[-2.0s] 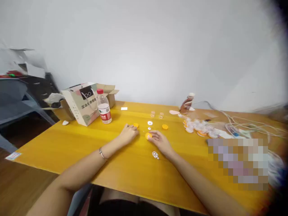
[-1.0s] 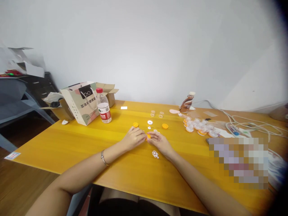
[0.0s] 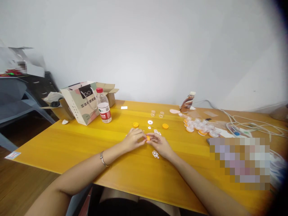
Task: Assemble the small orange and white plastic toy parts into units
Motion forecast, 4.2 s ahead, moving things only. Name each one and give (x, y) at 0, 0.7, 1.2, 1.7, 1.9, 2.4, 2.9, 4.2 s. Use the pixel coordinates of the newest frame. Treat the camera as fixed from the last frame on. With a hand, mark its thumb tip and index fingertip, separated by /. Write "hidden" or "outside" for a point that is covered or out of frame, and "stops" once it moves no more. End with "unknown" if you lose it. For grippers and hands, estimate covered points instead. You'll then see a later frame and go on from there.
small white gear: hidden hidden (128, 137) (128, 137) (128, 137) (129, 137) (129, 137) (147, 137)
left hand: (146, 140)/(146, 139) (139, 131)/(141, 130) (128, 136)/(128, 135) (128, 133)/(128, 134) (137, 132)/(138, 131) (145, 141)/(147, 140) (128, 140)/(129, 137) (148, 135)/(148, 137)
right hand: (147, 141)/(146, 136) (152, 135)/(152, 131) (154, 135)/(154, 131) (152, 137)/(152, 130) (150, 138)/(150, 132) (149, 140)/(148, 133) (152, 137)/(151, 132) (148, 140)/(149, 132)

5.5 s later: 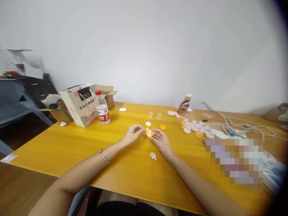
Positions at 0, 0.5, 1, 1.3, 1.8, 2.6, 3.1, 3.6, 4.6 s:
orange plastic gear base: (150, 133) (171, 124) (169, 125) (167, 125) (154, 131) (153, 132) (153, 131) (156, 130) (158, 129)
orange plastic disc: (163, 128) (163, 128) (161, 129) (157, 124) (142, 131) (145, 144) stops
white disc with center hole: (148, 124) (148, 124) (148, 124) (148, 124) (148, 124) (148, 124) (148, 124) (148, 124) (141, 125)
small white gear: (149, 134) (173, 124) (170, 125) (169, 126) (154, 129) (153, 130) (152, 130) (154, 129) (157, 129)
left hand: (144, 130)/(144, 131) (148, 124)/(150, 124) (159, 130)/(160, 129) (156, 126)/(155, 125) (142, 133)/(145, 129) (135, 129)/(136, 124) (135, 131)/(136, 126) (136, 130)/(136, 125) (139, 127)/(141, 127)
right hand: (150, 137)/(152, 130) (170, 125)/(175, 123) (168, 127)/(172, 123) (166, 127)/(171, 123) (153, 134)/(156, 128) (153, 135)/(155, 129) (153, 135)/(154, 128) (156, 133)/(157, 127) (158, 132)/(160, 127)

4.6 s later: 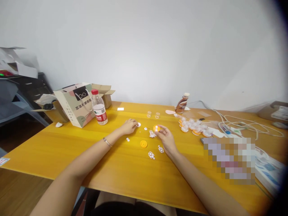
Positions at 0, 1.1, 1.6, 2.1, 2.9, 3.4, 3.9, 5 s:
pile of clear and orange toy units: (195, 127) (195, 127) (195, 127) (195, 127) (195, 127) (195, 127) (195, 127) (201, 128)
left hand: (137, 126)/(139, 126) (134, 130)/(136, 126) (134, 130)/(136, 124) (132, 130)/(134, 125) (132, 130)/(134, 125) (132, 130)/(134, 126) (133, 130)/(134, 127) (192, 132)/(200, 126)

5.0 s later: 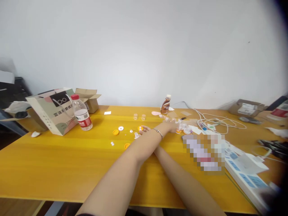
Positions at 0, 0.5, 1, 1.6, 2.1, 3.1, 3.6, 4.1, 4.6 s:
orange plastic gear base: (141, 128) hidden hidden (138, 129) (133, 132) (132, 134) (131, 135) (138, 129) (142, 127)
orange plastic disc: (116, 132) (116, 132) (116, 132) (116, 129) (127, 129) (131, 132) (131, 133) (138, 127) (142, 126)
pile of clear and orange toy units: (180, 127) (177, 127) (173, 127) stops

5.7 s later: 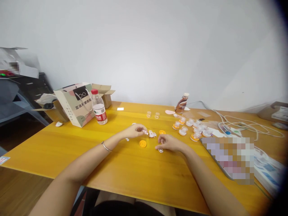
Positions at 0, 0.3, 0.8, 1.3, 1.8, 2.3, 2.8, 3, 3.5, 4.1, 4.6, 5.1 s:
white spoked plastic frame: (145, 132) (143, 130) (143, 130) (144, 132) (145, 133) (148, 134) (149, 135) (149, 136) (150, 137) (150, 135) (150, 133) (152, 132)
left hand: (146, 133)/(147, 133) (144, 132)/(145, 131) (145, 131)/(146, 132) (146, 132)/(146, 132) (146, 132)/(146, 131) (148, 136)/(148, 133) (148, 137)/(148, 136) (149, 138)/(148, 138) (149, 137)/(149, 138) (149, 135)/(150, 137) (148, 135)/(149, 132) (150, 132)/(147, 131)
right hand: (157, 146)/(160, 143) (156, 148)/(158, 146) (151, 138)/(149, 138) (153, 138)/(151, 138) (152, 135)/(153, 134) (152, 135)/(152, 133) (151, 137)/(149, 133) (150, 138)/(149, 134) (150, 138)/(150, 136) (151, 136)/(149, 132) (152, 135)/(151, 132) (153, 134)/(153, 131)

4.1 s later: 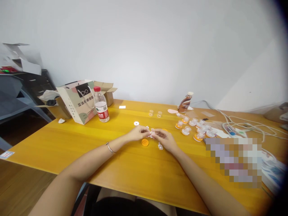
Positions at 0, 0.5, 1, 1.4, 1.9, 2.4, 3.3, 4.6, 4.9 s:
white spoked plastic frame: (152, 134) (153, 132) (154, 130) (155, 130) (154, 127) (154, 129) (163, 127) (153, 131) hidden
white spoked plastic frame: (153, 134) (153, 132) (155, 131) (155, 131) (154, 128) (155, 130) (164, 127) (153, 132) hidden
left hand: (152, 134)/(152, 136) (151, 133)/(152, 131) (152, 131)/(149, 130) (153, 132)/(150, 131) (150, 134)/(154, 134) (151, 136)/(151, 137) (153, 135)/(156, 134) (152, 131)/(153, 130) (151, 134)/(156, 132)
right hand: (153, 135)/(152, 131) (155, 134)/(154, 131) (155, 133)/(155, 130) (156, 133)/(157, 129) (157, 130)/(155, 125) (158, 131)/(155, 127) (164, 126)/(164, 124) (153, 134)/(153, 130) (154, 133)/(153, 130)

